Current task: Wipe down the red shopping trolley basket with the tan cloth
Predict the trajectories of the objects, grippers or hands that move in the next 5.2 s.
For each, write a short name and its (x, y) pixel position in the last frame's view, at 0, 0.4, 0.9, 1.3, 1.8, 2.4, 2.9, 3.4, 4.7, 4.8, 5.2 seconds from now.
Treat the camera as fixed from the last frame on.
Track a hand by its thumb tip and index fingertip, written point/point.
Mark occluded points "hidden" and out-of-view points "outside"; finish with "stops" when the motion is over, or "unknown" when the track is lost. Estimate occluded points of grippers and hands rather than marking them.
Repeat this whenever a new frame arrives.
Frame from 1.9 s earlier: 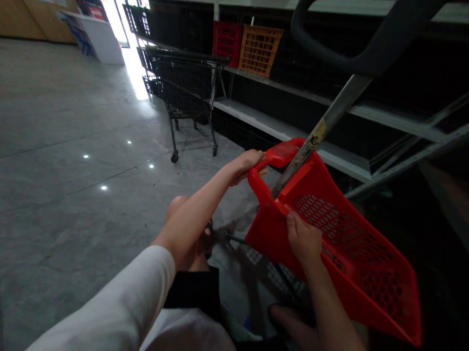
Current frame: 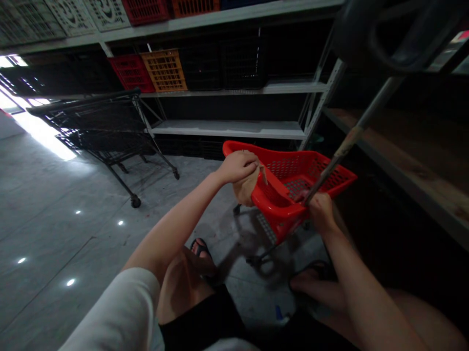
red shopping trolley: hidden hidden (279, 187) (275, 193) (277, 188) (273, 185) (275, 185) (272, 184) (269, 185) (269, 185) (263, 185)
tan cloth: (247, 185) (275, 202) (282, 204) (233, 190) (241, 182) (235, 180) (282, 193) (302, 205) (250, 192) (249, 191) (287, 203)
left hand: (257, 165)/(256, 170) (275, 182)/(276, 179) (285, 181)/(284, 174) (240, 169)/(244, 165) (277, 176)/(278, 167) (239, 157)/(251, 149) (286, 176)/(293, 166) (299, 194)/(316, 184) (249, 201)/(255, 181) (246, 202)/(251, 181) (287, 210)/(286, 193)

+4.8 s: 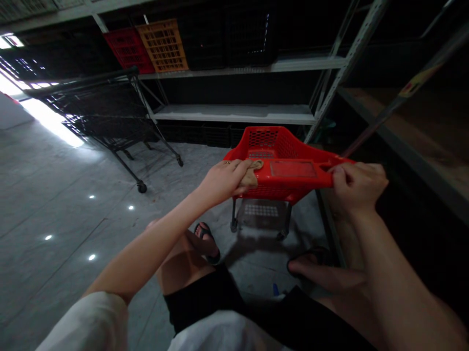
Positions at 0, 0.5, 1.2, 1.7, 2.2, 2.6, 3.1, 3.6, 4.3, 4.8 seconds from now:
red shopping trolley: (271, 170) (265, 169) (256, 176) (257, 178) (258, 176) (260, 174) (254, 173) (256, 170) (262, 166) (275, 165)
tan cloth: (249, 175) (288, 187) (235, 177) (282, 193) (303, 152) (296, 183) (274, 197) (278, 194) (251, 183) (230, 172)
left hand: (247, 186)/(252, 165) (288, 194)/(288, 177) (237, 179)/(245, 177) (292, 187)/(314, 190) (308, 148)/(318, 147) (296, 187)/(311, 193) (276, 210)/(288, 196) (278, 207)/(284, 185) (254, 193)/(265, 173) (232, 177)/(239, 168)
right hand: (334, 171)/(329, 174) (310, 156)/(300, 156) (307, 156)/(299, 157) (322, 156)/(313, 142) (320, 158)/(313, 142) (320, 153)/(312, 143) (319, 154)/(313, 148) (326, 147)/(318, 148) (284, 181)/(290, 183) (314, 169)/(316, 173)

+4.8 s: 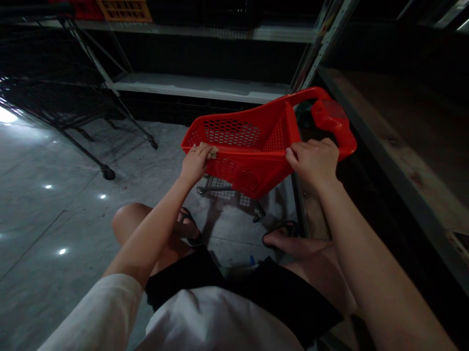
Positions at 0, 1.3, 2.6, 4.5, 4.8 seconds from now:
red shopping trolley: (253, 146) (277, 156) (273, 179) (268, 181) (268, 181)
tan cloth: (207, 154) (231, 192) (288, 146) (270, 162) (281, 149)
left hand: (209, 159)/(217, 150) (229, 188)/(232, 186) (263, 176)/(264, 167) (261, 177)/(264, 176) (271, 129)/(274, 118)
right hand: (290, 149)/(292, 154) (283, 173)/(282, 180) (289, 144)/(286, 142) (274, 162)/(272, 159) (288, 147)/(289, 142)

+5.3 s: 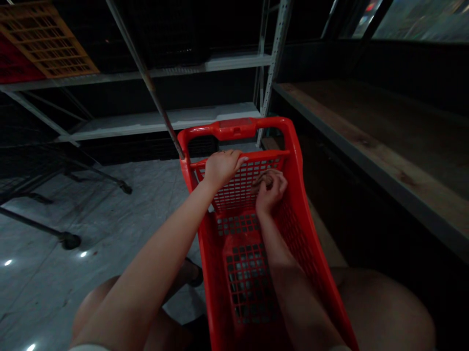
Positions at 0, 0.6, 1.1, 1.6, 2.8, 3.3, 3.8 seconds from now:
red shopping trolley: (253, 232) (252, 235) (251, 230) (251, 228) (250, 232) (253, 225) (257, 224)
tan cloth: (264, 180) (258, 193) (217, 198) hidden (218, 194) (227, 178) (236, 215)
left hand: (246, 158)/(238, 156) (242, 158)/(239, 153) (216, 162)/(218, 161) (215, 157)/(216, 160) (195, 164)/(202, 161) (204, 165)/(205, 161) (226, 158)/(226, 149)
right hand: (266, 183)/(266, 175) (258, 197)/(257, 190) (213, 206)/(205, 205) unknown

